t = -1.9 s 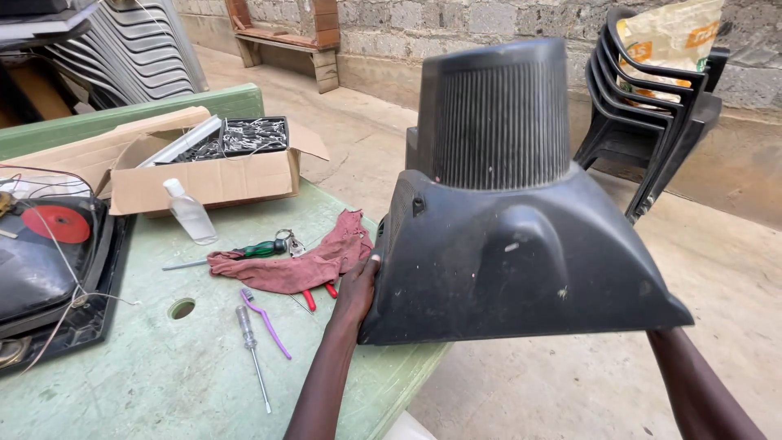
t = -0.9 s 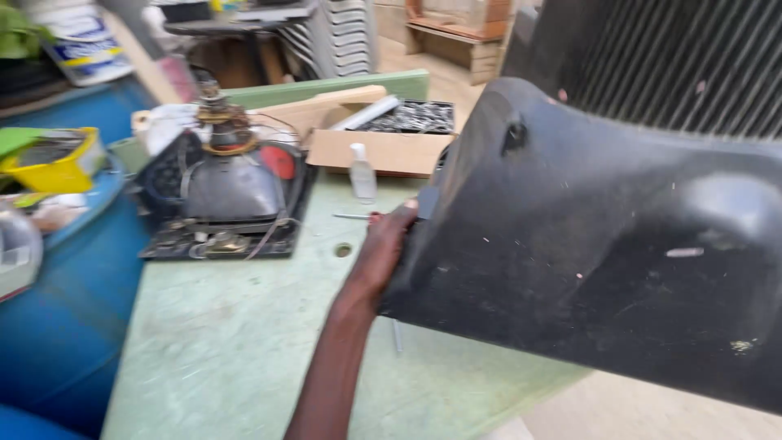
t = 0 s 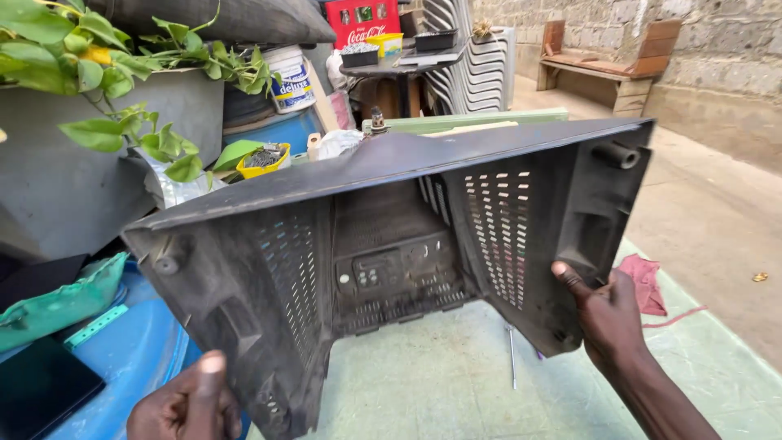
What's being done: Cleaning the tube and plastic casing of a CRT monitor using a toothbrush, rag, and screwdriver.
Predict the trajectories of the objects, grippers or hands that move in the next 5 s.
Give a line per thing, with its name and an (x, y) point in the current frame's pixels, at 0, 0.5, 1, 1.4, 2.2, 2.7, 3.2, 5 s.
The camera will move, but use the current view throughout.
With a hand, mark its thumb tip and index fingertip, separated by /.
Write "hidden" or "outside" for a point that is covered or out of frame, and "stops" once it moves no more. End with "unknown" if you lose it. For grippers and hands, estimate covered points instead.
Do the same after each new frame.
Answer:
black plastic monitor casing: (397, 251) (340, 296) (322, 276) (330, 258) (332, 251) (343, 263) (338, 254) (379, 274)
left hand: (218, 360)/(219, 405) (200, 422)/outside (205, 399)/(185, 399) (261, 374)/(219, 346) (249, 390)/(231, 366) (270, 398)/(261, 383) (208, 358)/(208, 328) (296, 171)/(294, 128)
right hand: (558, 273)/(560, 283) (501, 285)/(501, 283) (476, 267)/(482, 253) (509, 299)/(502, 281) (503, 280)/(494, 270) (513, 270)/(510, 267) (500, 301)/(494, 314) outside

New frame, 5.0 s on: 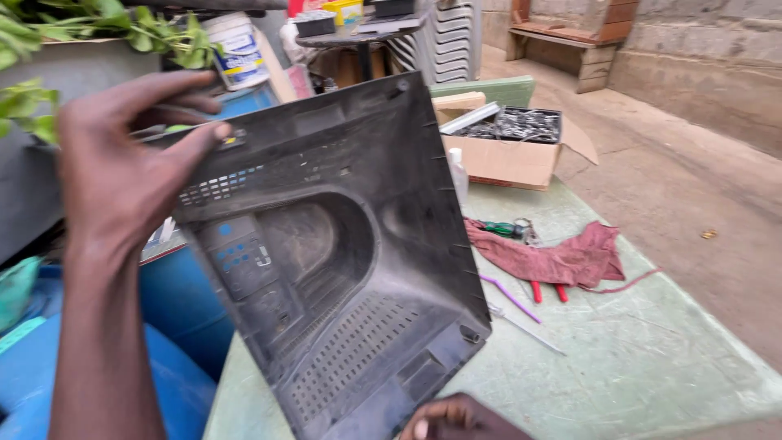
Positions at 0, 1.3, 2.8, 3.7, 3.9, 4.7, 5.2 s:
black plastic monitor casing: (336, 251) (325, 238) (334, 244) (338, 251) (343, 247) stops
pinkish-red rag: (550, 259) (427, 255) (423, 319) (412, 371) (387, 400) (373, 300) (401, 313)
left hand: (216, 129)/(205, 71) (251, 302)/(225, 288) (260, 310)/(225, 293) stops
right hand: (419, 426)/outside (494, 209)/(474, 197) (413, 329)/(398, 307) (406, 403)/(384, 371) outside/(332, 422) (382, 301)/(373, 296) (361, 305)/(349, 293)

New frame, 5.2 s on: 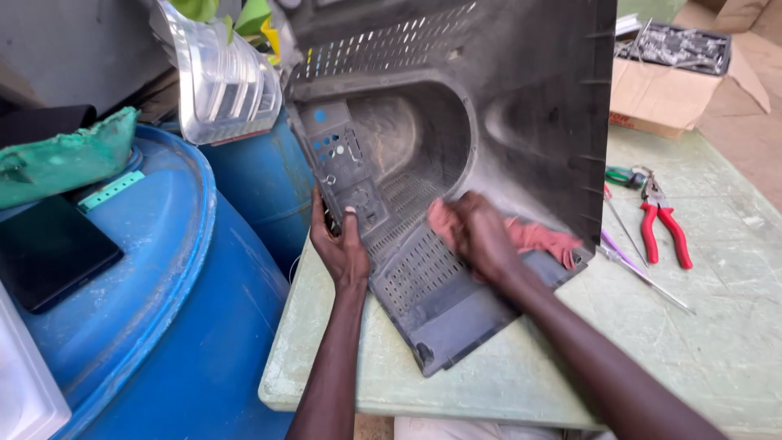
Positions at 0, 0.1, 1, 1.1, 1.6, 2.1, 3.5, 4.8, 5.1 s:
pinkish-red rag: (513, 235) (487, 247) (517, 277) (501, 257) (499, 261) (518, 267) (520, 241) (489, 203) (446, 204)
right hand: (449, 224)/(437, 209) (425, 251)/(413, 235) (451, 276)/(446, 268) (435, 254)/(426, 240) (500, 263)/(492, 230) (479, 260)/(471, 250) (447, 211)/(443, 200) (508, 210)/(493, 193) (464, 214)/(443, 193)

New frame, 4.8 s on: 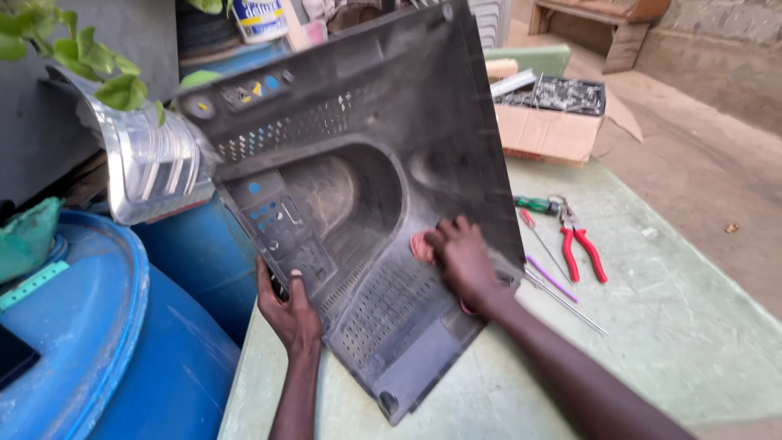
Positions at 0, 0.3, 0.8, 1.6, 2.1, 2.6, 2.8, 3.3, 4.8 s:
pinkish-red rag: (425, 248) (386, 254) (493, 272) (464, 321) (467, 332) (502, 310) (479, 313) (502, 325) (432, 338)
right hand: (443, 253)/(428, 239) (404, 262)/(382, 244) (489, 268)/(506, 270) (470, 365)/(451, 324) (476, 336)/(473, 336) (459, 343)/(454, 331) (481, 319)/(472, 312) (511, 267)/(501, 262) (363, 352)/(338, 335)

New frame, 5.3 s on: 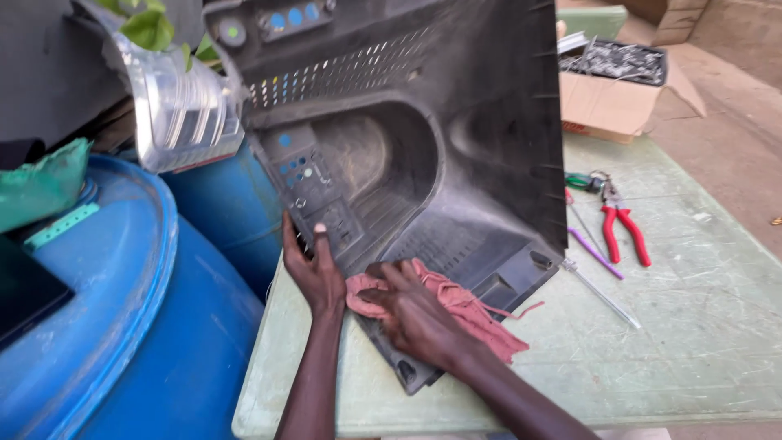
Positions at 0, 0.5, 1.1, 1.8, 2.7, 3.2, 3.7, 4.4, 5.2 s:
pinkish-red rag: (446, 306) (440, 357) (501, 295) (418, 317) (394, 223) (388, 263) (370, 269) (413, 346) (446, 282)
right hand: (385, 321)/(362, 291) (394, 339)/(385, 327) (480, 243)/(475, 233) (443, 304)/(436, 297) (387, 231)/(387, 222) (355, 290)/(343, 283) (359, 274)/(362, 267) (406, 326)/(382, 323) (419, 241)/(419, 205)

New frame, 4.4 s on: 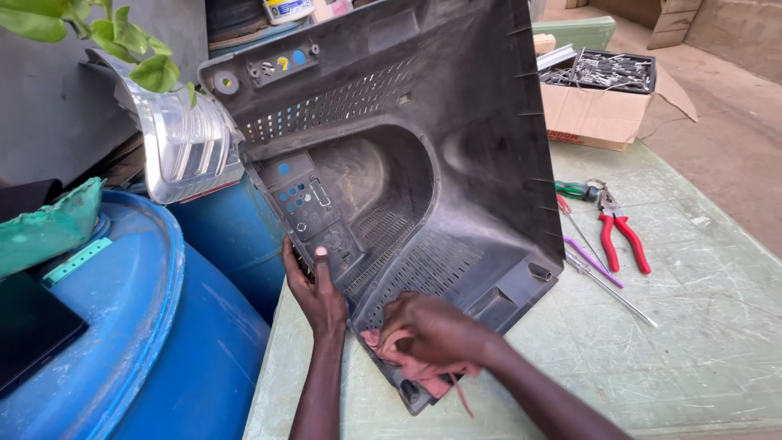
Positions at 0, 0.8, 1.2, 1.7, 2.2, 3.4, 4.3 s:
pinkish-red rag: (415, 361) (443, 297) (443, 297) (443, 297) (443, 297) (443, 297) (444, 308)
clear-handled screwdriver: (607, 288) (607, 288) (607, 288) (590, 245) (546, 259) (462, 335) (435, 383)
left hand: (319, 247)/(286, 234) (320, 248)/(289, 232) (317, 249)/(290, 231) (318, 251)/(295, 233) (322, 270)/(254, 262) (364, 320)/(371, 307) (327, 255)/(291, 249)
right hand: (410, 340)/(386, 338) (419, 256)/(418, 220) (602, 271)/(606, 266) (570, 264)/(579, 262) (573, 301)/(577, 292) (442, 354)/(435, 326) (432, 406)/(413, 376)

